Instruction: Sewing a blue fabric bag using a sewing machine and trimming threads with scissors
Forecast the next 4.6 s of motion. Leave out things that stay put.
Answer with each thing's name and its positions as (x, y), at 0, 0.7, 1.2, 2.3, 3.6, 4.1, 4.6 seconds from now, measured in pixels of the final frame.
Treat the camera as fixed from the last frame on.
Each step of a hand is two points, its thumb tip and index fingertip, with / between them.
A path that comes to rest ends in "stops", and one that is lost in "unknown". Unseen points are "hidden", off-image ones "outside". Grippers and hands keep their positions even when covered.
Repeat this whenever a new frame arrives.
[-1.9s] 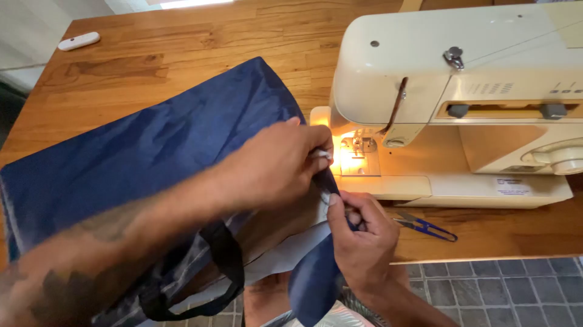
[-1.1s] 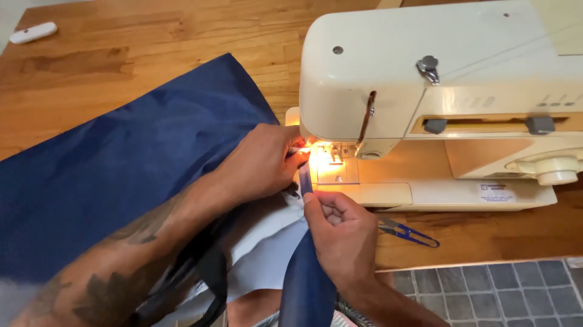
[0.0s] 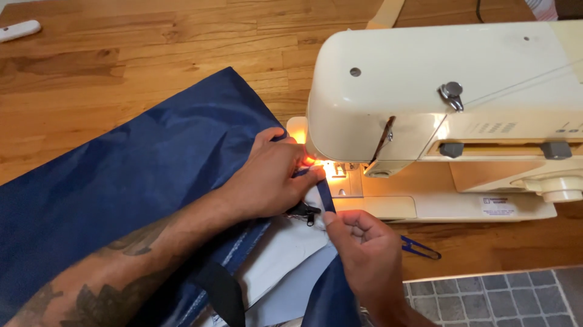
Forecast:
navy blue fabric bag: (182, 195) (182, 193) (151, 198) (199, 193) (211, 191) (198, 179) (203, 181)
left hand: (326, 171)/(291, 180) (317, 179)/(301, 192) (235, 196)/(257, 176) (326, 161)/(312, 144) (203, 194)/(261, 141) (276, 207)/(342, 191) (289, 182)/(289, 183)
right hand: (328, 216)/(329, 228) (339, 223)/(333, 230) (289, 220)/(286, 224) (328, 209)/(328, 177) (333, 213)/(334, 176) (335, 217)/(340, 226) (323, 207)/(332, 178)

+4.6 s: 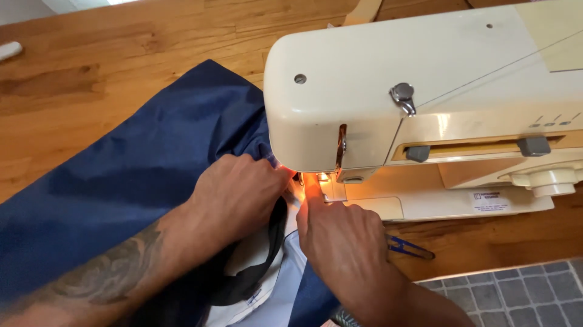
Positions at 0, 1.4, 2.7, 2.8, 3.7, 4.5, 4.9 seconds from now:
left hand: (268, 190)/(269, 190) (271, 196)/(283, 186) (279, 197)/(294, 188) (278, 202)/(287, 192) (277, 192)/(292, 177) (281, 200)/(291, 185) (280, 205)/(292, 186)
right hand: (305, 213)/(314, 181) (312, 214)/(320, 175) (311, 216)/(328, 225) (314, 215)/(319, 181) (320, 210)/(328, 178) (317, 219)/(325, 179) (329, 234)/(334, 194)

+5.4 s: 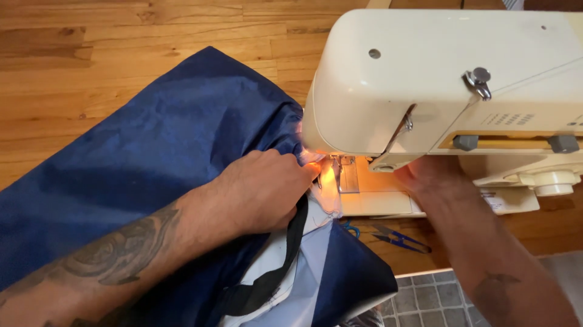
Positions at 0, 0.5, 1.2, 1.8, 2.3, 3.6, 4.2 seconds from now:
navy blue fabric bag: (191, 180) (200, 178) (200, 176) (199, 178) (198, 182) (213, 238) (202, 210)
left hand: (294, 197)/(313, 175) (293, 197)/(306, 186) (286, 216)/(313, 208) (292, 226)/(320, 216) (288, 224)/(311, 206) (308, 190)/(318, 170) (339, 170)/(304, 168)
right hand: (398, 157)/(410, 149) (384, 161)/(394, 115) (346, 219)/(345, 209) (352, 216)/(331, 209) (344, 245)/(330, 215) (362, 230)/(348, 221) (351, 240)/(337, 221)

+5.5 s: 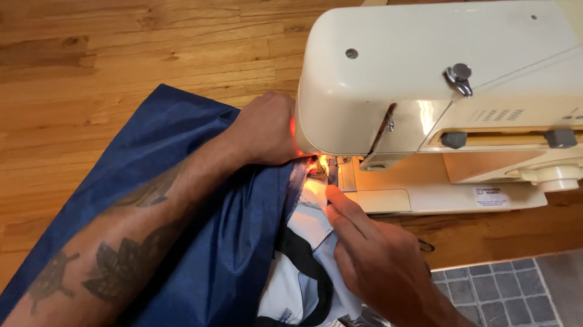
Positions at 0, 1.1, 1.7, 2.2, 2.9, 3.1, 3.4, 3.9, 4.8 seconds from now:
left hand: (319, 148)/(287, 137) (308, 130)/(285, 128) (309, 126)/(288, 124) (313, 129)/(296, 126) (304, 132)/(284, 122) (314, 178)/(318, 119) (293, 155)/(319, 156) (302, 172)/(305, 169) (331, 155)/(308, 139)
right hand: (351, 242)/(327, 213) (331, 227)/(325, 208) (345, 221)/(332, 195) (351, 219)/(335, 166) (328, 221)/(331, 187) (330, 221)/(330, 187) (328, 218)/(327, 190) (332, 213)/(329, 200) (340, 197)/(343, 192)

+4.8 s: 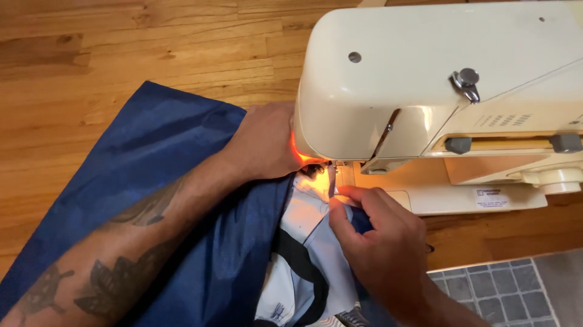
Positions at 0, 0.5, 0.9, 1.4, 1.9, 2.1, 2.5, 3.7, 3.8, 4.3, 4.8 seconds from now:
navy blue fabric bag: (205, 223) (200, 221) (203, 217) (203, 217) (204, 219) (203, 218) (205, 218) (201, 220) (200, 218) (202, 210) (206, 202)
left hand: (329, 157)/(307, 141) (314, 153)/(308, 139) (311, 146)/(304, 139) (316, 144)/(302, 137) (312, 144)/(301, 139) (309, 146)/(301, 140) (313, 157)/(305, 140) (308, 127)/(286, 127) (308, 125)/(284, 124) (306, 113)/(281, 105) (304, 108)/(283, 107)
right hand: (339, 201)/(343, 196) (330, 199)/(336, 198) (331, 198)/(331, 207) (349, 221)/(329, 198) (341, 217)/(328, 207) (355, 222)/(330, 205) (354, 212)/(336, 197) (341, 219)/(326, 200) (340, 217)/(325, 194) (333, 205)/(331, 177) (346, 207)/(339, 205)

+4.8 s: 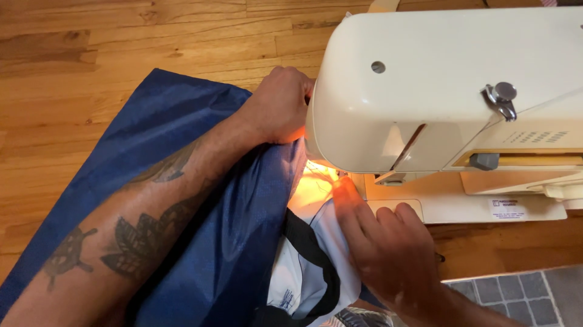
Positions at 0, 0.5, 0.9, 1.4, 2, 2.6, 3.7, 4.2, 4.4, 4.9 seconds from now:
navy blue fabric bag: (214, 207) (216, 203) (216, 200) (214, 200) (207, 212) (198, 252) (208, 225) (215, 224) (216, 227) (190, 244)
left hand: (315, 111)/(294, 110) (320, 111)/(291, 99) (316, 104)/(298, 105) (321, 103)/(308, 105) (326, 91)/(343, 85) (346, 7)/(415, 53) (332, 159)/(331, 127) (333, 164)/(326, 129) (330, 166)/(321, 147) (296, 187)/(304, 192)
right hand: (358, 215)/(351, 213) (361, 228)/(342, 191) (361, 223)/(335, 183) (353, 219)/(339, 203) (351, 243)/(348, 211) (352, 273)/(348, 233) unknown

